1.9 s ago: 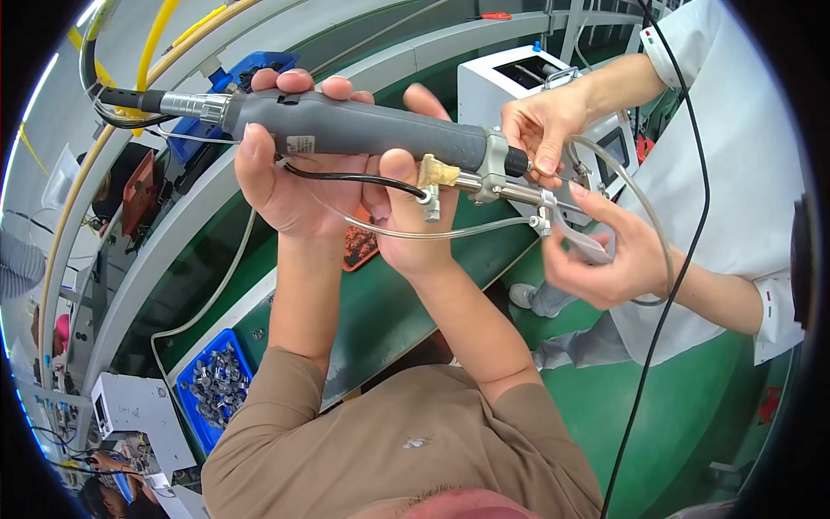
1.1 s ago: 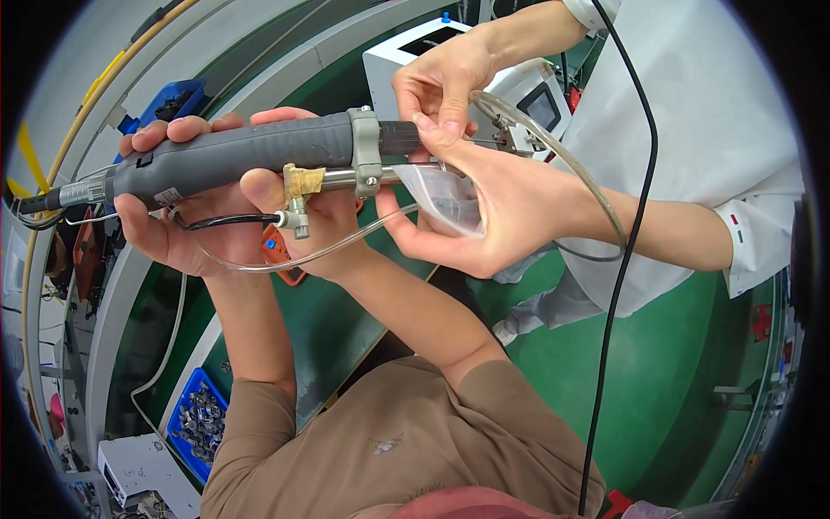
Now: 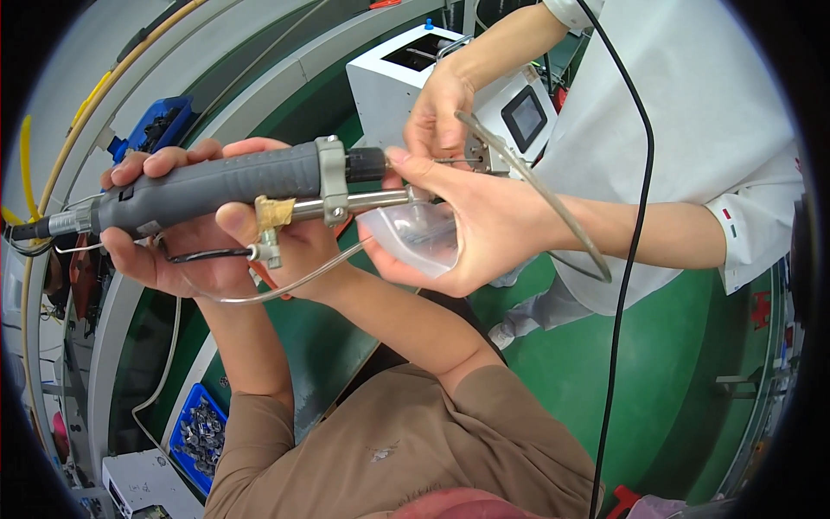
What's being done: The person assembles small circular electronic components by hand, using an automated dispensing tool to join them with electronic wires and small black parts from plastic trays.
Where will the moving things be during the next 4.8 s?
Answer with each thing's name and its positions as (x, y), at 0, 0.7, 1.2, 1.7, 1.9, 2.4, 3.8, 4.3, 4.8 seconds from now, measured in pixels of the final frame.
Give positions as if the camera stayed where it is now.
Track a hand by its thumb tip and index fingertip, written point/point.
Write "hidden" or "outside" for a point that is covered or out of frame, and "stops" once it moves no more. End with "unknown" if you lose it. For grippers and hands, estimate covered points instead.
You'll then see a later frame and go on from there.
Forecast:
gray electric screwdriver with feeder attachment: (227, 183) (235, 178) (242, 176) (246, 166) (246, 170) (249, 178) (262, 149) (247, 144) (254, 146)
left hand: (106, 251)/(112, 181) (117, 249)/(126, 183) (127, 240)/(134, 175) (138, 219)/(145, 158) (135, 226)/(140, 166) (161, 231)/(154, 158) (329, 277)/(342, 210) (330, 278)/(335, 219) (330, 282)/(335, 219)

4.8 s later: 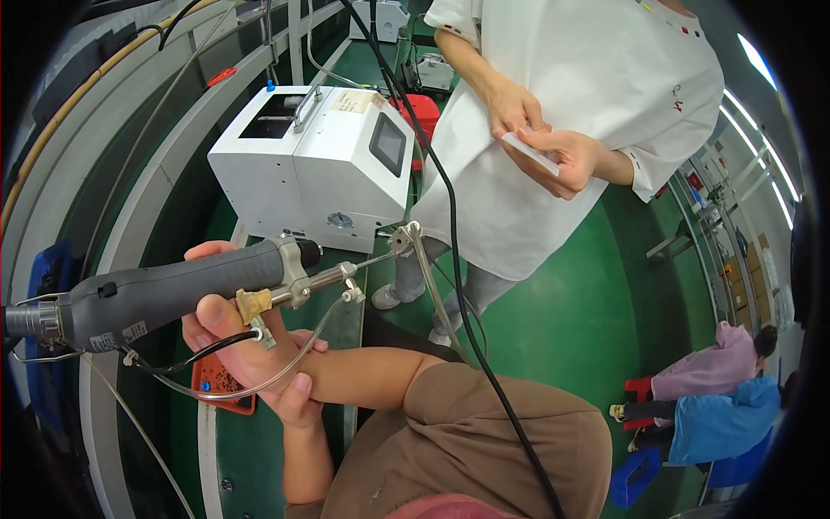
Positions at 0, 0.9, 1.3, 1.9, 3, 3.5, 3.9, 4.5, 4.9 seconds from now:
gray electric screwdriver with feeder attachment: (188, 284) (217, 187) (178, 261) (199, 296) (201, 290) (195, 295) (190, 287) (220, 186) (214, 184)
left hand: (301, 380)/(266, 319) (260, 405)/(245, 385) (366, 442)/(366, 438) (323, 420)/(329, 412) (326, 418)/(332, 408) (329, 416)/(333, 408) (331, 419)/(336, 411) (336, 391)/(341, 392) (334, 381)/(339, 385)
right hand: (294, 259)/(282, 195) (291, 225)/(235, 218) (220, 277)/(207, 225) (239, 315)/(214, 248) (246, 301)/(219, 240) (248, 308)/(214, 243) (275, 300)/(225, 234) (307, 222)/(237, 221) (278, 211)/(243, 232)

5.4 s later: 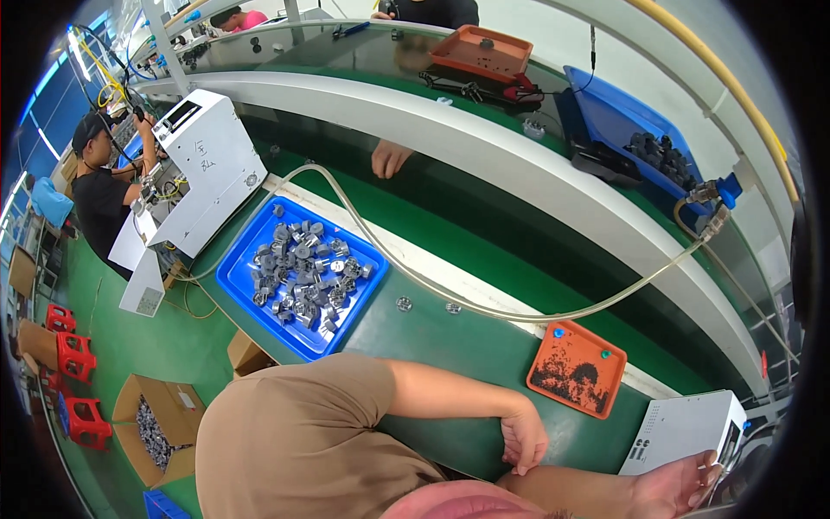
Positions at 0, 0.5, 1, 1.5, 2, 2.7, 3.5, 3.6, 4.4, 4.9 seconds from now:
gray electric screwdriver with feeder attachment: hidden hidden (723, 450) (714, 459) (749, 394) (737, 445) hidden hidden hidden hidden
left hand: (521, 473)/(517, 472) (511, 474)/(508, 475) (497, 440)/(499, 448) (493, 444)/(496, 452) (490, 436)/(497, 446) (493, 432)/(497, 440) (498, 439)/(500, 441) stops

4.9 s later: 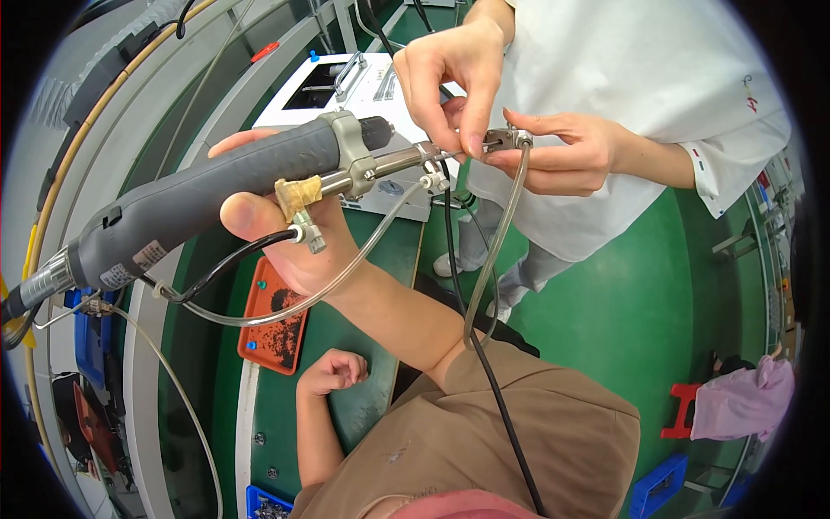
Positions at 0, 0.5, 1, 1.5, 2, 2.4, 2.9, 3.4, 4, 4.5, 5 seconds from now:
gray electric screwdriver with feeder attachment: (214, 189) (212, 188) (218, 186) (218, 186) (228, 178) (303, 90) (257, 114) (239, 146) (230, 172) (231, 186) (223, 201)
left hand: (348, 387)/(351, 382) (347, 387)/(349, 383) (349, 388)/(350, 383) (349, 387)/(349, 382) (346, 390)/(350, 385) (368, 370)/(369, 367) (367, 377)/(366, 375) (358, 383)/(363, 380) (348, 388)/(355, 383) stops
right hand: (227, 224)/(231, 139) (223, 216)/(219, 142) (227, 212)/(234, 131) (214, 223)/(223, 143) (242, 199)/(255, 124) (375, 102)/(309, 78) (336, 143)/(287, 86) (328, 157)/(286, 90) (261, 204)/(269, 113) (237, 222)/(243, 136) (214, 247)/(214, 161)

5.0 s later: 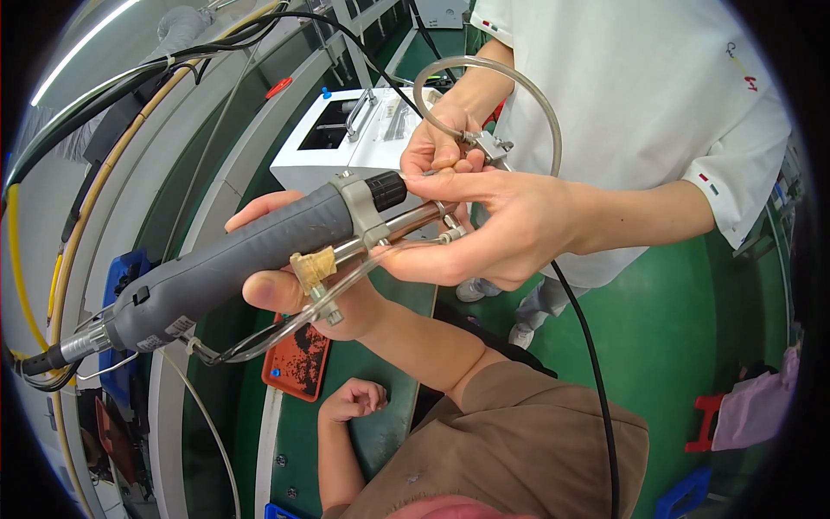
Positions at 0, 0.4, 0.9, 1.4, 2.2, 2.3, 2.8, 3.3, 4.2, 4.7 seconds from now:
gray electric screwdriver with feeder attachment: (244, 257) (241, 257) (237, 256) (245, 260) (305, 157) (269, 138) (280, 146) (287, 128) (217, 280) (222, 262)
small round metal component: hidden hidden hidden hidden outside outside (232, 497) (241, 476) (275, 462) (275, 462)
left hand: (368, 415)/(370, 410) (368, 414)/(370, 410) (367, 414)/(370, 410) (368, 414)/(370, 410) (388, 395)/(391, 393) (386, 404)/(391, 397) (236, 490)/(211, 486) (243, 474)/(236, 464) (315, 415)/(290, 388) (336, 408)/(296, 350)
right hand: (238, 300)/(233, 219) (242, 298)/(242, 209) (240, 298)/(241, 207) (289, 268)/(279, 214) (443, 191)/(356, 160) (363, 160)/(302, 129) (372, 163)/(316, 134) (386, 152)/(328, 113) (335, 269)/(274, 173) (190, 361)/(167, 357)

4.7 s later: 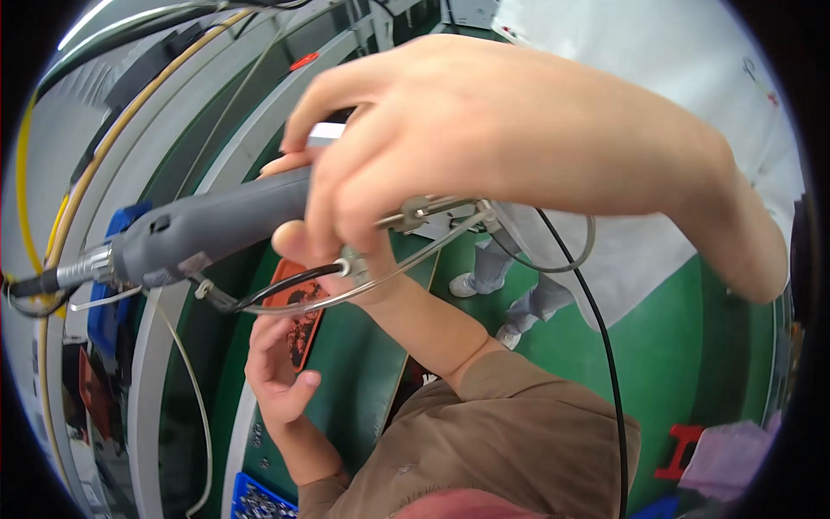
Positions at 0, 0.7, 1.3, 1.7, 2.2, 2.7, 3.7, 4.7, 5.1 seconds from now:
gray electric screwdriver with feeder attachment: (233, 218) (251, 199) (250, 195) (246, 188) (264, 173) (255, 178) (259, 168) (256, 167) (242, 166)
left hand: (325, 376)/(292, 314) (229, 292)/(173, 166) (227, 255)/(168, 166) (209, 265)/(154, 165) (215, 251)/(146, 170) (212, 247)/(146, 176) (241, 220)/(178, 152) (234, 229)/(166, 155) (221, 213)/(164, 150)
right hand: (188, 312)/(165, 306) (270, 244)/(265, 217) (273, 237)/(259, 159) (449, 196)/(433, 184) (498, 166)/(489, 179) (498, 159)/(493, 171) (486, 156)/(496, 154) (479, 160)/(481, 151) (466, 159)/(469, 148)

